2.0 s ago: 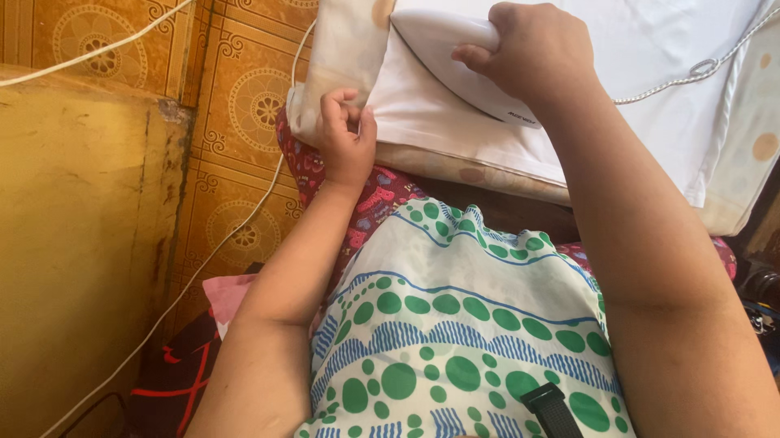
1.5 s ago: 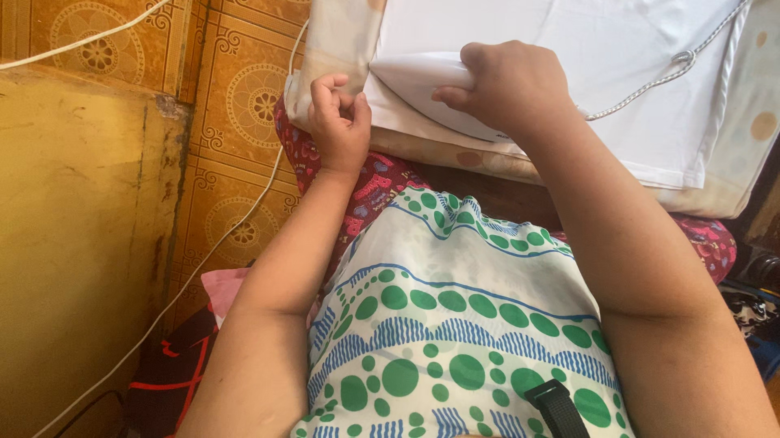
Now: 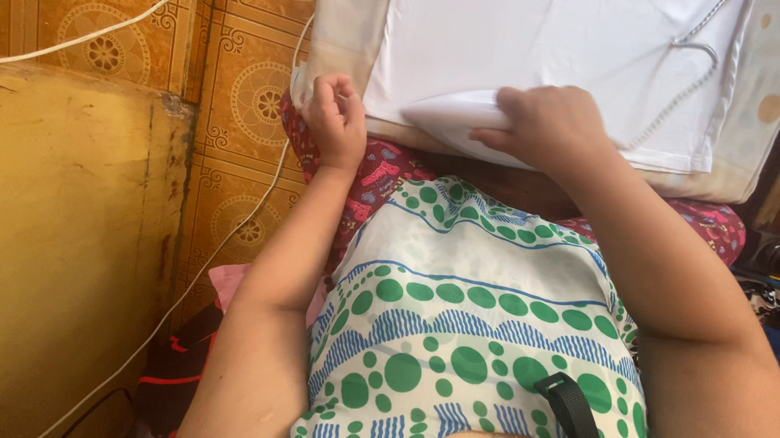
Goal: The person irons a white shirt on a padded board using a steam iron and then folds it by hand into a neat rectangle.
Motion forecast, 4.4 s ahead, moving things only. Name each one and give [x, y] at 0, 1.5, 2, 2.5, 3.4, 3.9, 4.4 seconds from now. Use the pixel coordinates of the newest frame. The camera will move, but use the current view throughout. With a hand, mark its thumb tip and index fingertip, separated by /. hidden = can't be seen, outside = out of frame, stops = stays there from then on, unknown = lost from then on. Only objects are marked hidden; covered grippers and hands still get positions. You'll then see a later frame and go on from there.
white steam iron: [481, 124] hidden [632, 37] outside outside outside outside
white printed T-shirt: [548, 55] [548, 55] [548, 55] [548, 55] [548, 55] outside [636, 41]
left hand: [349, 90]/[343, 79] [424, 56]/[427, 36] [413, 53]/[424, 32] [418, 61]/[425, 40] [416, 61]/[420, 38] [410, 37]/outside [344, 118]/[336, 109]

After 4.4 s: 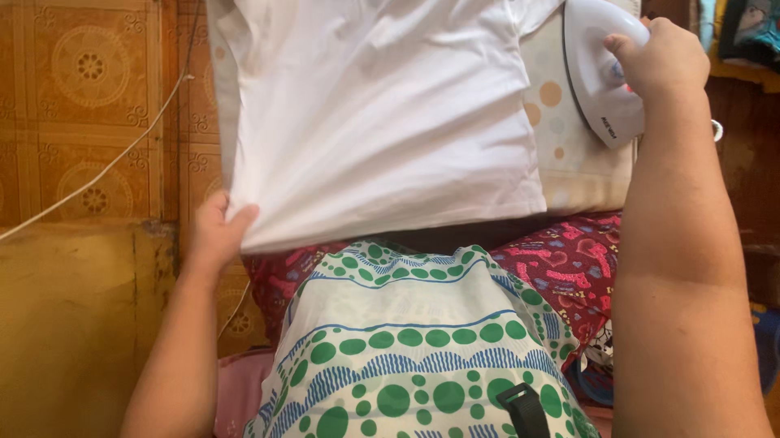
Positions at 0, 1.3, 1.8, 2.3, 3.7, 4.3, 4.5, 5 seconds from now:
white steam iron: [606, 71] [591, 52] outside stops
white printed T-shirt: [384, 109] [431, 111] [431, 88] [444, 102] [448, 5] [417, 18] [408, 72] [415, 8]
left hand: [258, 206]/[253, 200] [349, 224]/[350, 212] [359, 239]/[356, 217] [403, 179]/[398, 160] outside [176, 71]/[184, 54] [256, 165]/[263, 150] outside
right hand: [609, 44]/[645, 41] [610, 41]/[630, 4] unknown

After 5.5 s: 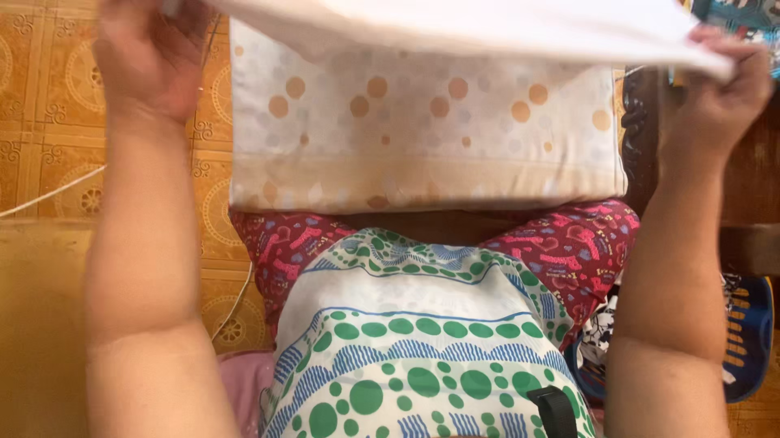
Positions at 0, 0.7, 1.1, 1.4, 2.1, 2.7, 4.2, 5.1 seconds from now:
white printed T-shirt: [457, 27] [427, 131] [436, 90] [439, 78] [434, 99] [444, 93] [437, 101] [437, 95]
left hand: outside [245, 250]/[259, 248] [230, 40]/[254, 25] [300, 90]/[275, 76] [277, 139]/[270, 126] [313, 102]/[294, 86] [334, 109]/[330, 92] [291, 132]/[282, 102]
right hand: [690, 47]/[710, 37] [584, 233]/[583, 223] [609, 102]/[613, 102] [572, 137]/[592, 120] [583, 138]/[581, 127] [379, 67]/[402, 41] [387, 148]/[381, 141] [413, 139]/[403, 126]

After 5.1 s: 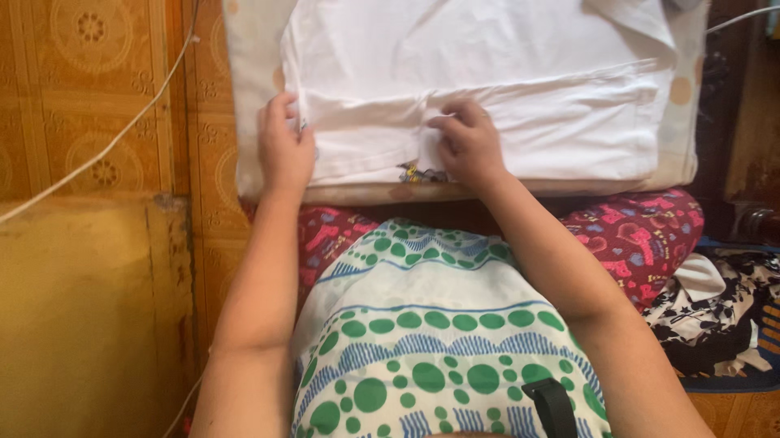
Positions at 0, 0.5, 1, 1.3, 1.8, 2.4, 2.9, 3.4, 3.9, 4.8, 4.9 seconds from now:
white printed T-shirt: [475, 88] [483, 63] [473, 67] [473, 64] [464, 81] [474, 118] [469, 124] [471, 117] [450, 122] [408, 120] [407, 121]
left hand: [306, 129]/[295, 96] outside outside outside [312, 42]/[313, 21] [304, 156]/[312, 153] [359, 119]/[351, 102] [284, 48]/[271, 56] [426, 161]/[422, 121] [428, 166]/[425, 129] [428, 166]/[426, 128]
right hand: [444, 139]/[434, 125] [566, 39]/outside [586, 8]/outside [591, 7]/[617, 1] outside [671, 133]/[677, 133] [565, 142]/[567, 132] [529, 134]/[555, 92] [611, 134]/[651, 109] [445, 171]/[441, 143] [446, 170]/[449, 142]

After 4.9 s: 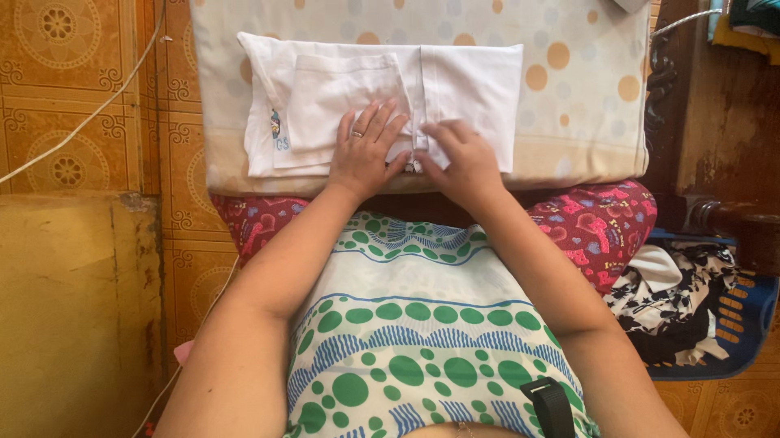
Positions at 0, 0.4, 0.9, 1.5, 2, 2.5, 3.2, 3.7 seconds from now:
white printed T-shirt: [384, 107] [387, 109] [391, 100] [440, 105] [377, 95] [370, 94] [449, 108] [441, 113]
left hand: [406, 153]/[403, 115] [405, 156]/[402, 123] [406, 157]/[407, 141] [390, 126]/[397, 110] [328, 92]/[324, 66] [392, 147]/[380, 97] [374, 92]/[369, 73] [415, 121]/[401, 99]
right hand: [423, 156]/[425, 127] [448, 144]/[462, 101] [502, 126]/[520, 88] [542, 124]/[556, 65] [459, 131]/[463, 104] [413, 108]/[422, 86] [444, 200]/[434, 180] [475, 127]/[509, 96]

